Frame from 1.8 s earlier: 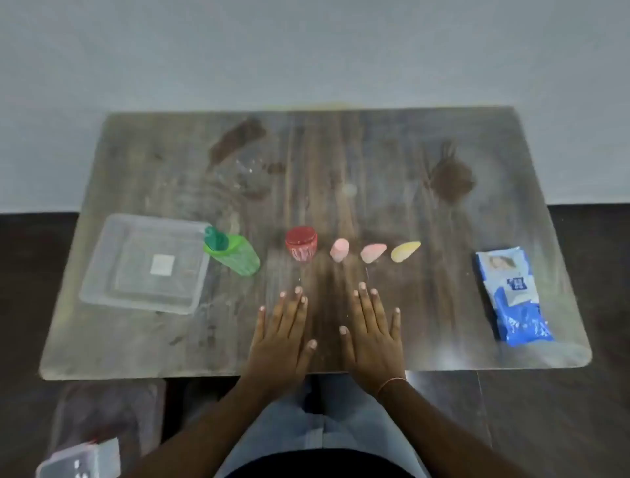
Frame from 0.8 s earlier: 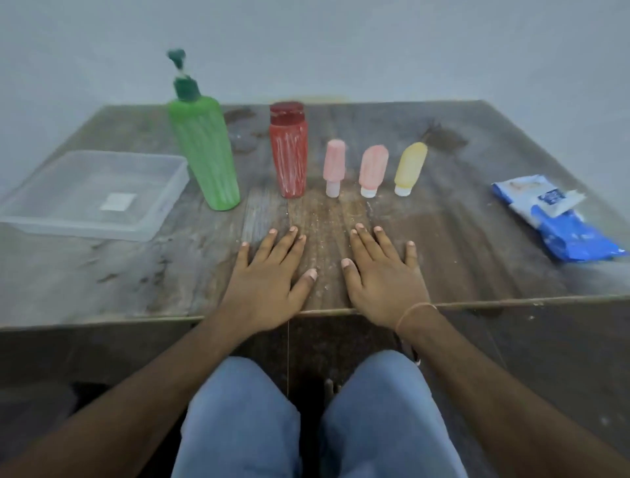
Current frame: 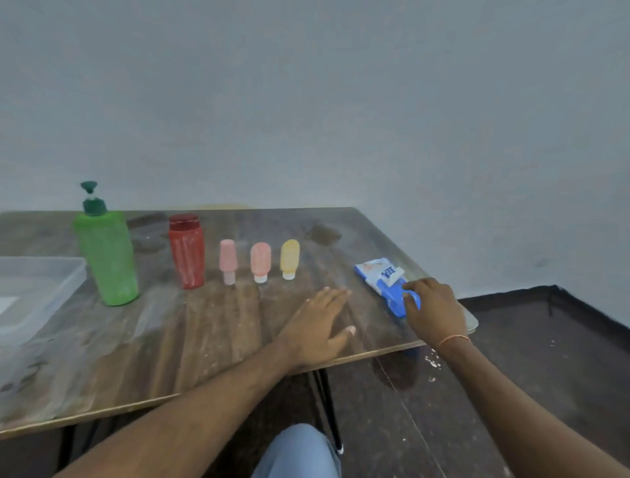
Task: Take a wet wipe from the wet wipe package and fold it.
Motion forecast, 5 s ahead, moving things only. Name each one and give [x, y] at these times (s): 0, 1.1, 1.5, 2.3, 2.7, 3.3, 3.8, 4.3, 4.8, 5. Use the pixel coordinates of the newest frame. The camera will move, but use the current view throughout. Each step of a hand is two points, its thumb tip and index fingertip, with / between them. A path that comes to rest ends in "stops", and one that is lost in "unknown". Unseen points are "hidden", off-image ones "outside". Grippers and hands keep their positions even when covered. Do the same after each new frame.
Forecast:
blue wet wipe package: [390, 285] [391, 293] [392, 293] [390, 296] [395, 297] [386, 294] [376, 291] stops
white wet wipe: hidden hidden [394, 288] [407, 272] [399, 259] [339, 253] [249, 296] [197, 323] [202, 327] [202, 326]
left hand: [353, 327]/[347, 288] [400, 302]/[382, 273] [402, 305]/[382, 277] [403, 306]/[381, 284] [389, 297]/[378, 275] unknown
right hand: [409, 299]/[406, 292] [396, 284]/[394, 291] [401, 285]/[398, 284] [423, 259]/[423, 258] [420, 239]/[419, 238] [365, 226]/[362, 225] [265, 264]/[261, 266] [208, 326]/[201, 321] [220, 329]/[222, 285] [215, 322]/[219, 291]

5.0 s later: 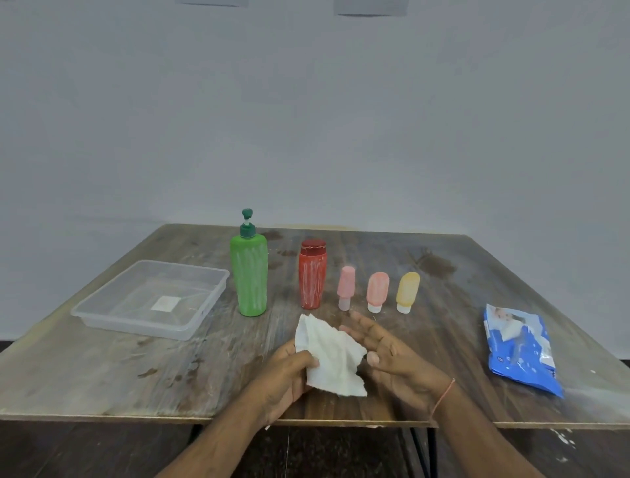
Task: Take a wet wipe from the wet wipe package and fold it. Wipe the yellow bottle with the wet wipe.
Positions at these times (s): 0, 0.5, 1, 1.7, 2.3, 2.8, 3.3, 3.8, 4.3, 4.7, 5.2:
white wet wipe: [331, 356] [345, 329] [352, 377] [357, 372] [372, 382] [364, 354] [366, 372] [405, 348] [443, 342] [441, 342] [397, 359]
small yellow bottle: [408, 292] [408, 292] [408, 292] [408, 292] [408, 292] [408, 292] [408, 292] [408, 292] [410, 291] [410, 280] [303, 335]
left hand: [319, 365]/[326, 341] [345, 330]/[345, 310] [348, 395]/[336, 400] [351, 369]/[335, 337] [372, 390]/[362, 376] [380, 354]/[374, 344] [361, 344]/[367, 350] [399, 333]/[393, 322] [414, 287]/[411, 271] [411, 271]/[408, 265] [294, 304]/[321, 307]
right hand: [357, 361]/[348, 321] [347, 313]/[351, 312] [366, 393]/[364, 384] [369, 363]/[374, 338] [410, 343]/[412, 337] [373, 358]/[377, 335] [380, 359]/[370, 353] [407, 349]/[409, 333] [443, 339]/[447, 326] [443, 341]/[452, 324] [398, 358]/[398, 339]

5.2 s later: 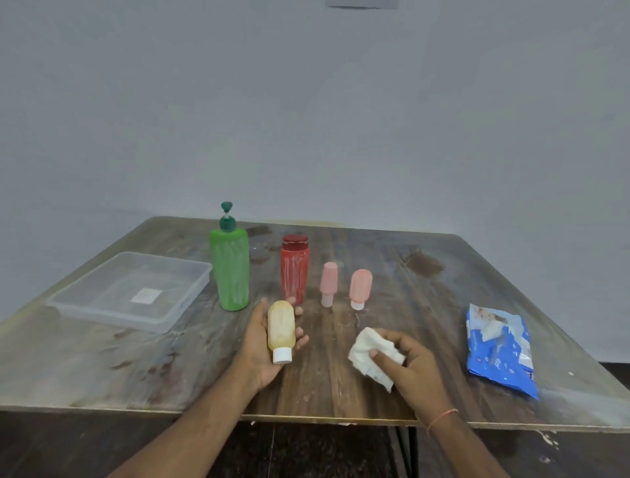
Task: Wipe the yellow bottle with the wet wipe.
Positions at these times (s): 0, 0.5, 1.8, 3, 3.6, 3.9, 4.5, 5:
white wet wipe: [373, 357] [304, 344] [308, 352] [299, 360] [300, 360] [300, 360] [306, 355] [312, 352]
left hand: [271, 299]/[299, 303] [268, 299]/[300, 306] [275, 302]/[309, 307] [277, 303]/[310, 311] stops
right hand: [374, 355]/[375, 337] [297, 347]/[293, 339] [303, 351]/[299, 338] [292, 356]/[293, 349] [294, 355]/[293, 350] [293, 354]/[292, 349] [297, 353]/[297, 346] [303, 350]/[299, 343]

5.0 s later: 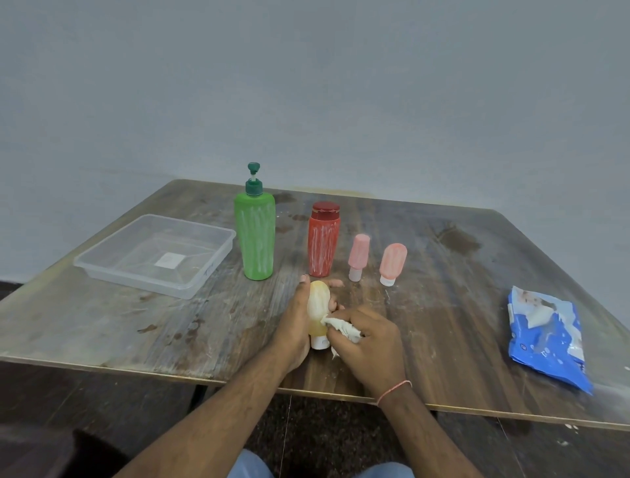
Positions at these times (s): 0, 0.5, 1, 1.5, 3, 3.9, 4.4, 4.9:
white wet wipe: [344, 329] [345, 328] [339, 329] [354, 321] [351, 318] [346, 318] [341, 324] [349, 317]
small yellow bottle: [318, 313] [319, 315] [304, 341] [319, 304] [331, 301] stops
left hand: [307, 275]/[344, 288] [309, 275]/[337, 281] [303, 334]/[305, 293] [320, 325]/[315, 313] [334, 329]/[337, 301] stops
right hand: [334, 326]/[329, 319] [335, 325]/[333, 321] [330, 326]/[326, 319] [342, 312]/[344, 311] [340, 317]/[343, 308] [339, 318]/[338, 308] [334, 323]/[332, 311] [340, 316]/[344, 310]

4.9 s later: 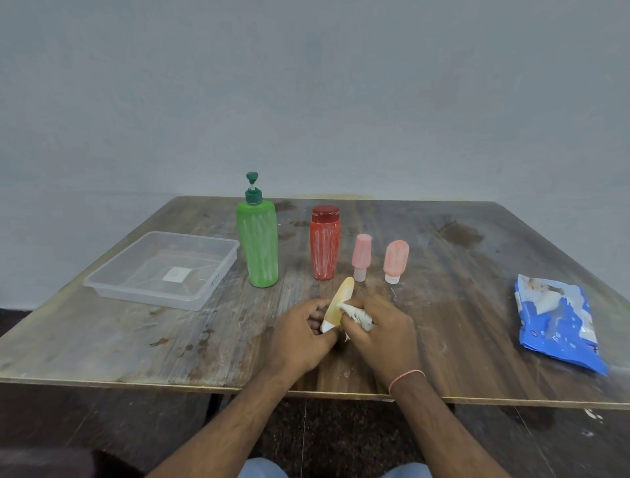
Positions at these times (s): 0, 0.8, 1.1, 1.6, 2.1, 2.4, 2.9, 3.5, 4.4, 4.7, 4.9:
white wet wipe: [356, 315] [350, 319] [351, 316] [356, 320] [367, 309] [370, 308] [375, 309] [375, 309] [372, 309] [368, 312] [361, 308]
right hand: [347, 316]/[351, 308] [343, 319]/[340, 308] [347, 316]/[342, 304] [345, 318]/[348, 314] [354, 306]/[357, 302] [357, 302]/[361, 300] [363, 301]/[366, 301] [363, 301]/[366, 299] [361, 308]/[361, 300] [358, 311]/[357, 303] [356, 312]/[350, 299]

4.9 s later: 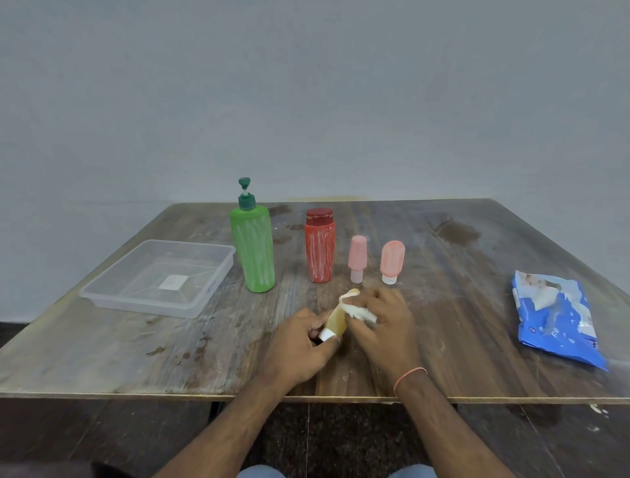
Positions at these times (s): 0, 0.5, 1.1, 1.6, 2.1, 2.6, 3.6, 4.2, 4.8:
white wet wipe: [357, 310] [342, 328] [338, 332] [370, 300] [349, 317] [363, 305] [368, 313] [359, 314] [353, 321]
small yellow bottle: [339, 316] [339, 306] [338, 305] [343, 317] [333, 301] [337, 306] [341, 313] [340, 312] [336, 302]
left hand: [341, 338]/[344, 302] [333, 337]/[342, 317] [333, 335]/[341, 306] [341, 341]/[346, 310] [332, 326]/[335, 309] [334, 331]/[338, 314] [344, 337]/[345, 309] [342, 337]/[344, 307] [335, 329]/[338, 304]
right hand: [353, 315]/[346, 302] [335, 329]/[327, 319] [334, 331]/[323, 323] [368, 303]/[361, 285] [345, 318]/[337, 303] [360, 306]/[353, 292] [359, 304]/[360, 299] [352, 316]/[351, 306] [341, 320]/[341, 311]

